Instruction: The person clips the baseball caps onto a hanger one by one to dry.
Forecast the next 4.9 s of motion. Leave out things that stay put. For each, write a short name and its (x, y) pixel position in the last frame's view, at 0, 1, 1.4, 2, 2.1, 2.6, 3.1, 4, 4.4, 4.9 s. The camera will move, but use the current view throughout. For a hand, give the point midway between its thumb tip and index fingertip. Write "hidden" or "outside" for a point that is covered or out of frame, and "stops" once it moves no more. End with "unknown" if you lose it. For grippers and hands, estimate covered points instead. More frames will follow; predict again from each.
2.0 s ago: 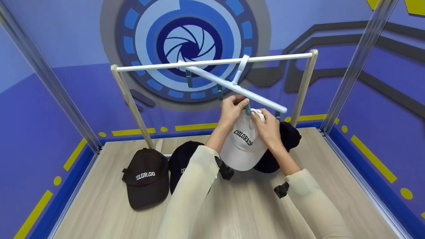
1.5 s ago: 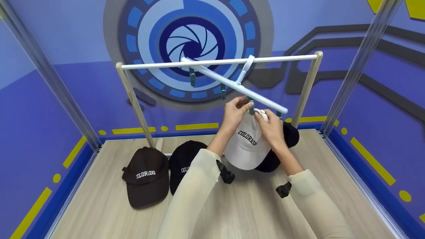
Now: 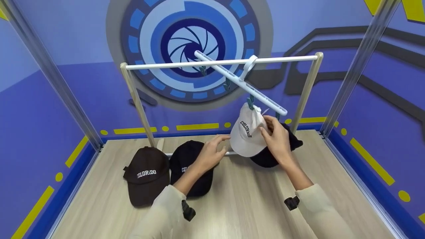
black baseball cap: (188, 166) (188, 166) (188, 166) (188, 166) (188, 166) (188, 166) (191, 167) (191, 166) (192, 167) (198, 173)
left hand: (231, 144) (212, 164) (200, 172) (188, 177) (186, 177) (181, 177) (179, 181) (180, 181) (179, 181) (182, 179)
right hand: (264, 124) (243, 144) (236, 148) (230, 154) (229, 154) (220, 156) (207, 157) (202, 147) (202, 150) (205, 154)

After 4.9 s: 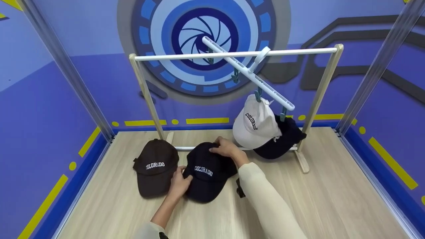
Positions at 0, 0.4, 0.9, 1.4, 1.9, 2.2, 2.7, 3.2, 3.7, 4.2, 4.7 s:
black baseball cap: (208, 171) (208, 171) (208, 170) (209, 171) (211, 171) (212, 173) (213, 174) (217, 176) (215, 175) (212, 177) (215, 173)
left hand: (191, 173) (194, 170) (194, 167) (196, 166) (199, 162) (203, 157) (209, 150) (213, 157) (211, 157) (209, 158) (211, 154)

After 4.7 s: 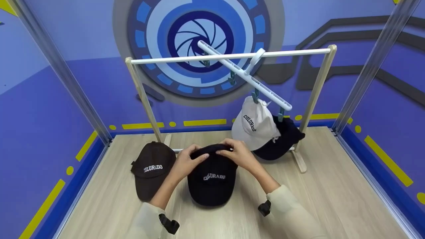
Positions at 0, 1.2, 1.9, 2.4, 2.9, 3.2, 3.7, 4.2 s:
black baseball cap: (212, 175) (212, 162) (214, 159) (215, 157) (220, 154) (221, 152) (222, 152) (223, 150)
left hand: (209, 156) (212, 139) (212, 135) (214, 134) (219, 132) (220, 132) (222, 129) (224, 128)
right hand: (219, 153) (220, 139) (222, 135) (223, 133) (228, 129) (229, 128) (231, 127) (233, 126)

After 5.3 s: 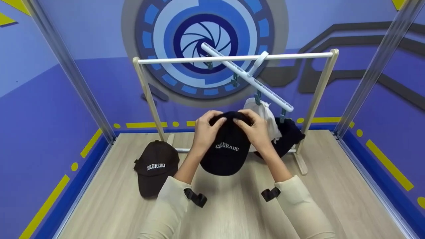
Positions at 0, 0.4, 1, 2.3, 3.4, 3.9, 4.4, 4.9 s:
black baseball cap: (226, 144) (225, 143) (226, 140) (228, 135) (233, 138) stops
light blue clip hanger: (248, 78) (248, 78) (248, 78) (248, 78) (248, 78) (248, 80) (249, 84) (250, 87)
left hand: (228, 119) (227, 116) (228, 112) (235, 107) (232, 80) (237, 82) (238, 88) (238, 95)
right hand: (237, 119) (237, 118) (236, 115) (239, 111) (241, 118) (238, 119) (243, 119) (246, 120)

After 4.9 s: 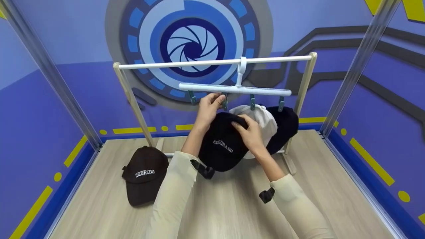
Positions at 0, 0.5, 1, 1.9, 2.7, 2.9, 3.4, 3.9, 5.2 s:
black baseball cap: (224, 142) (227, 140) (228, 137) (228, 138) (228, 136) (228, 137) (228, 138) (226, 139) (218, 120)
left hand: (226, 97) (228, 99) (229, 99) (229, 99) (231, 100) (231, 101) (232, 102) (229, 102) (206, 146)
right hand: (235, 123) (237, 120) (239, 115) (237, 114) (237, 110) (237, 111) (238, 111) (238, 113) (238, 128)

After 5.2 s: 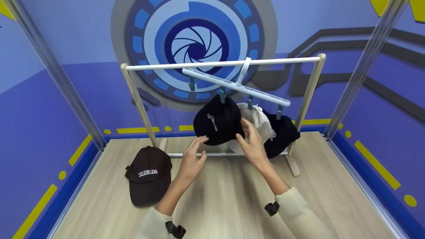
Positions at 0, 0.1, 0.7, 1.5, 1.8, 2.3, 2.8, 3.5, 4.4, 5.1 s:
left hand: (209, 147) (208, 151) (193, 169) (185, 179) (182, 180) (172, 184) (160, 186) (147, 185) (143, 180) (142, 171)
right hand: (241, 129) (240, 133) (228, 154) (223, 160) (217, 162) (208, 165) (198, 168) (188, 174) (179, 172) (175, 168)

